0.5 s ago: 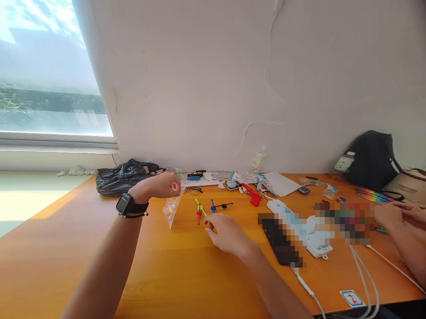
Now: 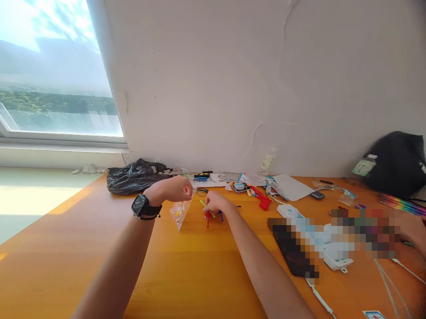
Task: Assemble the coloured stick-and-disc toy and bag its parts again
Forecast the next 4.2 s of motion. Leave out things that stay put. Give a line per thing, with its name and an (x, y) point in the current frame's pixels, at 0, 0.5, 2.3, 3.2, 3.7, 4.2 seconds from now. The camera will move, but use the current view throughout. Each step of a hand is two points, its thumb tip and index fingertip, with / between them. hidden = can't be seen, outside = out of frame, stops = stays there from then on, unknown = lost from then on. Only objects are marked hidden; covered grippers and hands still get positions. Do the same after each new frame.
small clear plastic bag: (180, 212) (197, 208) (199, 206) (205, 200) (196, 214) (196, 209)
red and green stick-and-disc toy piece: (208, 213) (217, 169) (212, 193) (213, 184) (197, 209) (197, 205)
left hand: (186, 198)/(188, 203) (197, 198)/(197, 203) (203, 196)/(205, 202) (206, 191)/(207, 197) (197, 192)/(199, 197) (196, 193)/(200, 198)
right hand: (201, 215)/(207, 211) (217, 167)/(219, 164) (216, 196)/(218, 198) (217, 172)/(217, 176) (219, 183)/(221, 186) (218, 213)/(226, 210)

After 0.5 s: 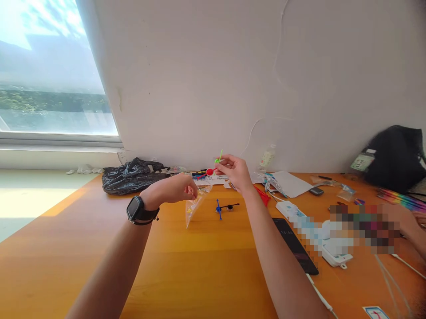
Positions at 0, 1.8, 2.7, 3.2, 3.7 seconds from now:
small clear plastic bag: (194, 206) (196, 205) (202, 198) (193, 213) (193, 208)
red and green stick-and-disc toy piece: (214, 166) (209, 191) (210, 181) (193, 208) (194, 204)
left hand: (194, 197)/(194, 201) (201, 194)/(203, 201) (203, 189)/(204, 195) (194, 190)/(196, 196) (193, 191)/(197, 197)
right hand: (214, 164)/(216, 161) (214, 194)/(216, 196) (214, 169)/(214, 173) (217, 180)/(219, 183) (216, 211)/(224, 207)

